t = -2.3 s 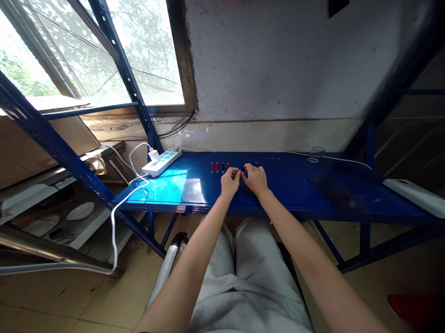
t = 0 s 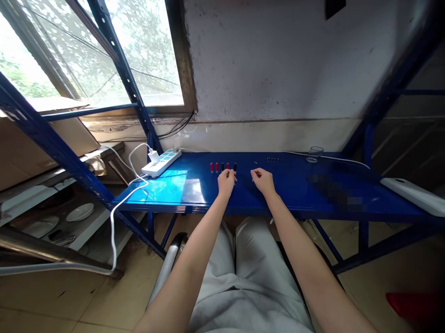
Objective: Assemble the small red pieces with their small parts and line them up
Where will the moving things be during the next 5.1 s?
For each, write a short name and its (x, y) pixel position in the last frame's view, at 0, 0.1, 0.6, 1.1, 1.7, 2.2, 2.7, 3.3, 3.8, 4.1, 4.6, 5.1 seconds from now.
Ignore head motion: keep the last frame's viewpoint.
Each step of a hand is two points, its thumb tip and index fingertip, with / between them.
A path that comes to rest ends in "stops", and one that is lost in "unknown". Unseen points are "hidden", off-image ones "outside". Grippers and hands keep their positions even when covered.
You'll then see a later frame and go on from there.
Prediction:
small black piece with clear tip: (235, 167) (235, 167) (235, 167) (235, 167) (235, 168) (235, 165) (241, 171) (241, 170) (241, 167) (245, 170) stops
left hand: (233, 170)/(236, 175) (233, 170)/(236, 175) (232, 170)/(236, 175) (222, 169)/(227, 172) (222, 167)/(227, 172) (223, 167)/(227, 172) (240, 173)/(239, 169) (241, 173)/(240, 169) (238, 170)/(238, 168) (243, 172)/(243, 171) (241, 171)/(242, 172) (237, 168)/(239, 177)
right hand: (252, 170)/(251, 176) (251, 171)/(251, 177) (251, 171)/(251, 177) (242, 174)/(243, 173) (233, 172)/(237, 172) (235, 169)/(237, 169) (245, 172)/(245, 171) (246, 171)/(244, 171) (249, 167)/(246, 168) (251, 166)/(248, 176) (249, 166)/(247, 177) (248, 167)/(244, 176)

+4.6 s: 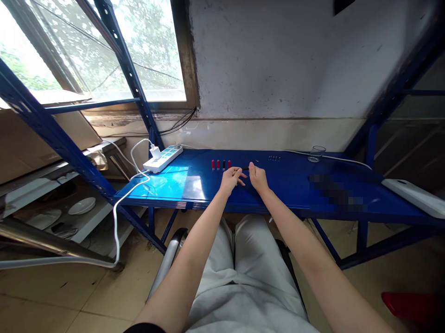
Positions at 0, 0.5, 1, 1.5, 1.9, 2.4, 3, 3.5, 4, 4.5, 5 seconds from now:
small black piece with clear tip: (245, 168) (243, 169) (240, 168) (236, 167) (238, 163) (238, 168) (241, 168) (250, 163) (252, 162) stops
left hand: (242, 169)/(243, 170) (239, 166)/(240, 175) (232, 164)/(236, 171) (230, 163)/(233, 169) (229, 163)/(231, 168) (238, 166)/(238, 169) (239, 168)/(241, 170) (234, 165)/(239, 168) (236, 166)/(240, 173) stops
right hand: (251, 164)/(248, 175) (249, 165)/(245, 173) (251, 164)/(251, 175) (246, 166)/(246, 173) (251, 164)/(248, 169) (240, 170)/(239, 172) (240, 172)/(239, 175) (247, 164)/(249, 169) (251, 163)/(252, 164) (254, 163)/(254, 164) (256, 164)/(256, 164)

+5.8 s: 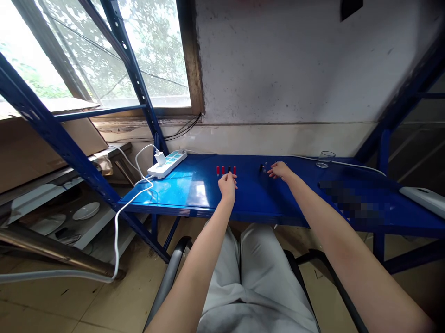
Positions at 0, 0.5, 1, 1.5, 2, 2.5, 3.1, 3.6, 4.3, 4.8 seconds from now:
small red piece with clear tip: (234, 170) (234, 170) (235, 171) (238, 171) (247, 173) (251, 174) (249, 173) (245, 171) (246, 173) (250, 176)
left hand: (231, 172)/(237, 177) (226, 172)/(232, 177) (226, 172)/(232, 178) (229, 170)/(234, 175) (246, 174)/(246, 172) (248, 175)/(248, 173) (242, 170)/(246, 177) (241, 170)/(242, 172) (246, 173)/(245, 173) (250, 176)/(250, 174)
right hand: (269, 170)/(269, 167) (241, 174)/(240, 169) (230, 176)/(234, 170) (237, 174)/(236, 172) (251, 174)/(244, 169) (256, 169)/(253, 179) (256, 169)/(255, 181) (254, 170)/(251, 176) (245, 176)/(245, 178) (247, 180)/(249, 182)

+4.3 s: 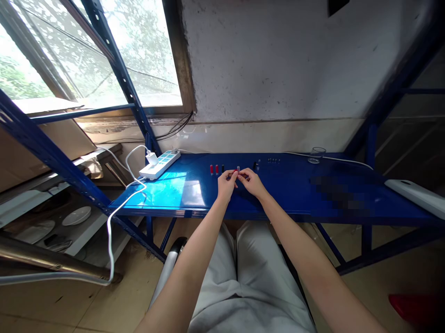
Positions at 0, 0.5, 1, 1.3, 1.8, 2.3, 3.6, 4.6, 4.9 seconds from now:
small red piece with clear tip: (238, 172) (242, 175) (260, 168) (257, 168) stops
left hand: (238, 172)/(238, 172) (243, 175)/(243, 173) (235, 173)/(237, 173) (234, 173)/(236, 174) (236, 174)/(238, 175) (236, 174)/(238, 176) (210, 173)/(219, 174) (229, 172)/(223, 162) (227, 171)/(226, 165)
right hand: (238, 175)/(237, 177) (240, 179)/(242, 181) (257, 171)/(260, 173) (255, 171)/(257, 172) (254, 171)/(256, 172) (260, 173)/(261, 173) (254, 163)/(253, 167) (249, 170)/(248, 176) (249, 170)/(248, 176)

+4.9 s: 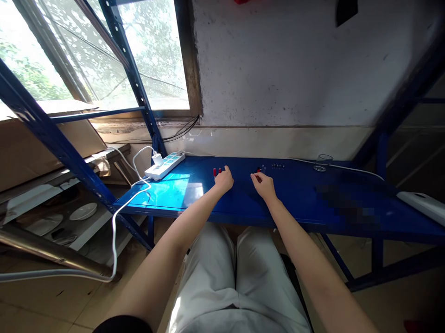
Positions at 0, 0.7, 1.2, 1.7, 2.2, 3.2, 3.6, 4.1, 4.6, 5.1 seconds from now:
small black piece with clear tip: (226, 169) (244, 173) (246, 175) (248, 174) (246, 175) (245, 176) (245, 175) (243, 177) stops
left hand: (230, 175)/(230, 169) (239, 173)/(242, 171) (242, 175)/(245, 174) (244, 177)/(246, 174) (242, 175)/(243, 176) (242, 177)/(242, 176) (241, 176)/(242, 175) (240, 175)/(241, 177) (238, 174)/(239, 181) (237, 173)/(239, 183)

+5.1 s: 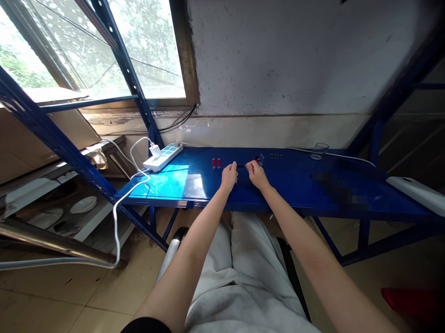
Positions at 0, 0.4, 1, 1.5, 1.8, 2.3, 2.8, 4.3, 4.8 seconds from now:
right hand: (248, 164)/(247, 169) (248, 165)/(247, 168) (249, 164)/(249, 169) (249, 164)/(248, 168) (248, 164)/(248, 169) (248, 164)/(248, 169) (248, 164)/(248, 170) (246, 166)/(247, 170) (241, 172)/(242, 173)

